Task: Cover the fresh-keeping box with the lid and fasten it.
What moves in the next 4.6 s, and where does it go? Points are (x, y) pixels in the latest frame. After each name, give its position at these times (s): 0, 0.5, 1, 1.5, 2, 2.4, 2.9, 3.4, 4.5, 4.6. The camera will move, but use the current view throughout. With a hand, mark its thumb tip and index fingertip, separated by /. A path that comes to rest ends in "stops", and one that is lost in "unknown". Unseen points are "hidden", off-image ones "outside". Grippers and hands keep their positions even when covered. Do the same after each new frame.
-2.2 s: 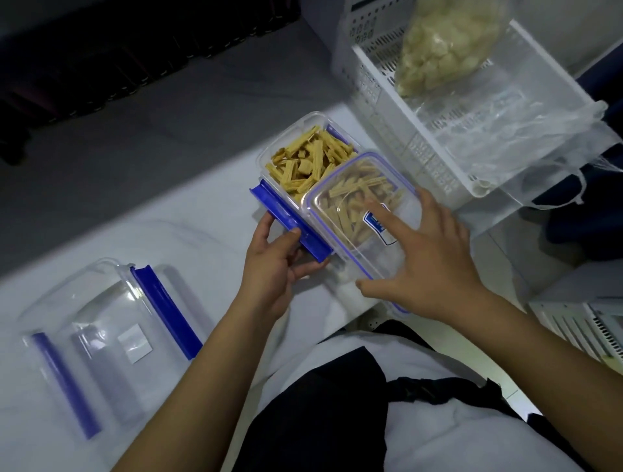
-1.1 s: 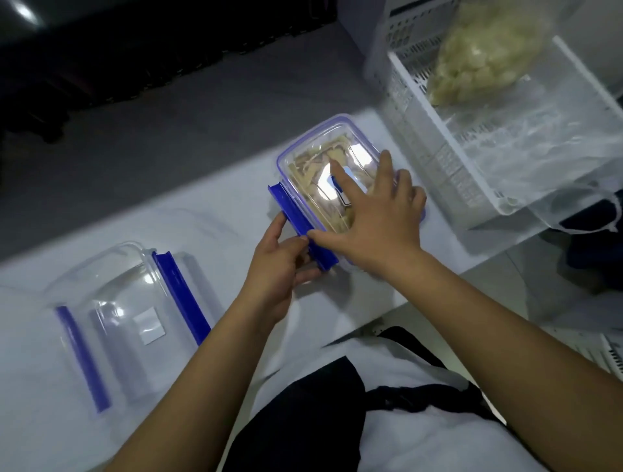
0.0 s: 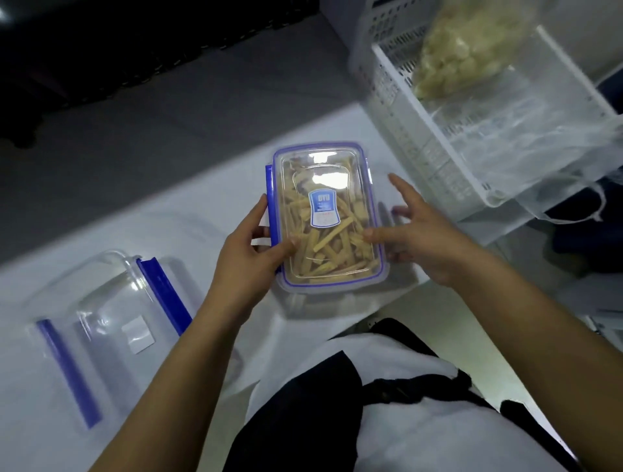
clear lid with blue rim and label: (325, 214) (326, 214) (327, 212) (327, 212) (330, 213) (330, 211) (330, 214) (326, 205) stops
left hand: (295, 232)/(265, 189) (295, 230)/(268, 188) (299, 250)/(270, 214) (281, 254)/(264, 231) (289, 262)/(274, 233) (290, 269)/(280, 245) (295, 271)/(281, 250) (291, 262)/(279, 245) (286, 234)/(269, 213) (284, 227)/(261, 205)
right hand: (360, 235)/(382, 175) (356, 234)/(364, 218) (365, 246)/(392, 206) (366, 254)/(378, 240) (368, 253)/(385, 241) (370, 254)/(384, 246) (372, 258)/(374, 244) (368, 250)/(375, 238) (365, 239)/(374, 194) (367, 231)/(384, 176)

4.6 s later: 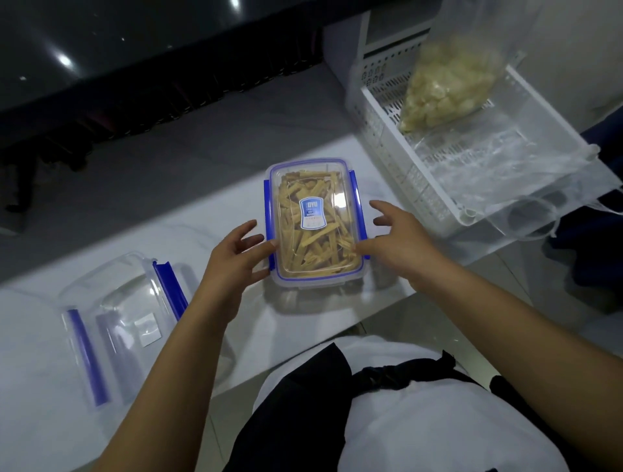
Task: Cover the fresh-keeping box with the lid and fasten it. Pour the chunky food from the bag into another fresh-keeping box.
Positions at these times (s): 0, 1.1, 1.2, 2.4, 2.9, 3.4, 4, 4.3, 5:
clear box of yellow sticks with blue latches: (313, 227) (330, 212) stops
clear lid with blue rim and label: (312, 218) (326, 199) stops
clear plastic bag for pale food chunks: (454, 76) (454, 76) (451, 75) (412, 132) (317, 323) (258, 270) (243, 250) (243, 250) (247, 276)
left hand: (275, 237)/(260, 220) outside outside unknown
right hand: (350, 244)/(369, 197) outside outside (517, 126)/(407, 160) (374, 395)/(325, 389) (257, 311)/(244, 276) (208, 269)/(206, 241) (205, 271)/(191, 249) (205, 295)/(213, 263)

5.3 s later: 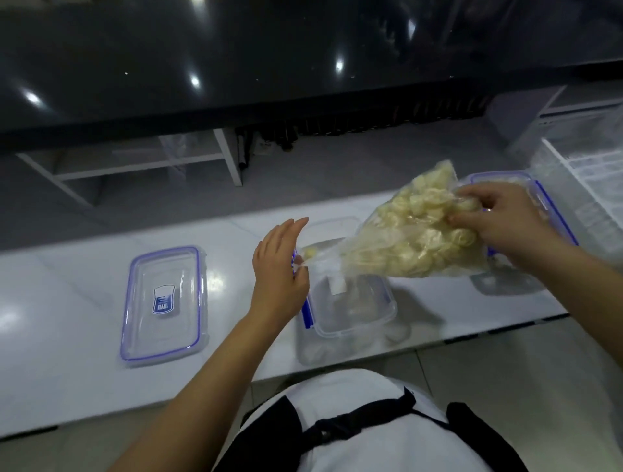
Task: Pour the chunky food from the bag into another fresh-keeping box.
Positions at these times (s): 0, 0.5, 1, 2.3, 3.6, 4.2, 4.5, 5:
clear plastic bag for pale food chunks: (414, 232) (418, 236) (436, 218) (443, 219) (441, 217) (441, 221) (444, 220) (392, 253)
left hand: (300, 256)/(302, 219) (301, 267)/(291, 229) (321, 255)/(312, 216) (319, 262)/(327, 215) (320, 255)/(322, 213) (318, 262)/(324, 215) (322, 268)/(326, 227) (322, 272)/(321, 240)
right hand: (445, 219)/(446, 190) (430, 212)/(430, 189) (448, 194)/(449, 178) (466, 190)/(475, 174) (457, 192)/(461, 166) (469, 189)/(460, 164) (465, 172)/(457, 143) (377, 231)/(361, 203)

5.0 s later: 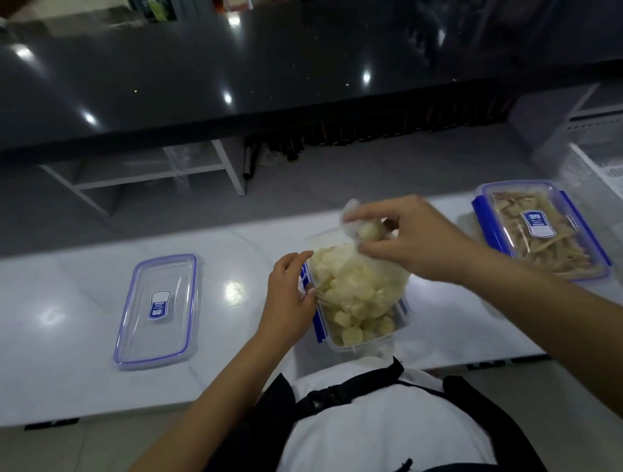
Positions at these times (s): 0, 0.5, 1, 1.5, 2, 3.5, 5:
clear plastic bag for pale food chunks: (362, 268) (358, 260) (358, 260) (358, 260) (343, 262) (369, 224) (376, 239)
clear box with blue latches: (354, 300) (356, 295) (347, 291) (346, 298) (344, 291) stops
left hand: (311, 284)/(311, 251) (324, 293)/(312, 249) (295, 248)/(319, 226) (320, 326)/(303, 274) (349, 314)/(310, 261) (299, 236)/(304, 232) (338, 258)/(348, 225)
right hand: (357, 243)/(340, 214) (407, 282)/(412, 241) (412, 289)/(413, 262) (406, 211)/(378, 214) (342, 240)/(336, 222) (405, 200)/(396, 199) (395, 231)/(386, 220)

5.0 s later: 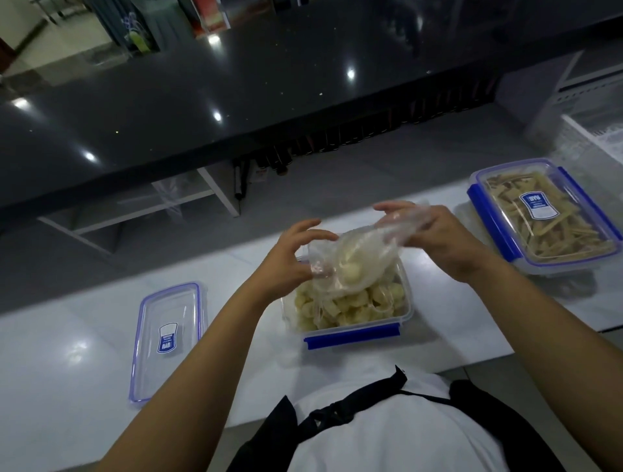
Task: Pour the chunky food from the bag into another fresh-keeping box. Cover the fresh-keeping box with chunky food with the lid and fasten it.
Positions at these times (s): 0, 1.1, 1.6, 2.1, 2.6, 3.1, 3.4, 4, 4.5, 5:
clear plastic bag for pale food chunks: (362, 253) (348, 222) (336, 206) (316, 187) (311, 177) (368, 204) (471, 265) outside outside outside
left hand: (334, 270)/(340, 236) (278, 199)/(293, 195) (254, 181)/(274, 182) (221, 158)/(240, 155) (291, 255)/(280, 221) (322, 233)/(303, 177) (410, 275)/(429, 235) outside outside outside
right hand: (386, 238)/(376, 227) (407, 182)/(391, 191) (391, 229)/(380, 226) (374, 214)/(363, 211) (370, 206)/(359, 204) (435, 228)/(435, 214) (534, 297)/(556, 253) outside outside outside

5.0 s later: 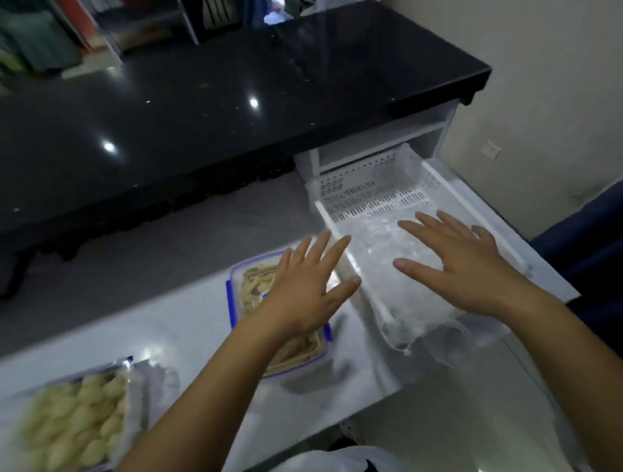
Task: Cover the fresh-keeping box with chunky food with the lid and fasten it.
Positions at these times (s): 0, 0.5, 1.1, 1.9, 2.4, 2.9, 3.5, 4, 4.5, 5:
clear box with blue latches: (73, 423) (73, 423) (73, 423) (73, 423) (73, 423) (73, 423) (84, 426) (110, 421) (113, 396) (123, 387)
left hand: (356, 275)/(348, 232) outside outside outside outside outside outside/(8, 448) (9, 431)/(17, 414) (35, 438)/(29, 407) (45, 427)/(41, 396)
right hand: (400, 257)/(398, 219) outside/(25, 425) outside outside outside (50, 458)/(44, 346) outside outside/(58, 392) outside/(57, 411) (42, 465)/(71, 374)

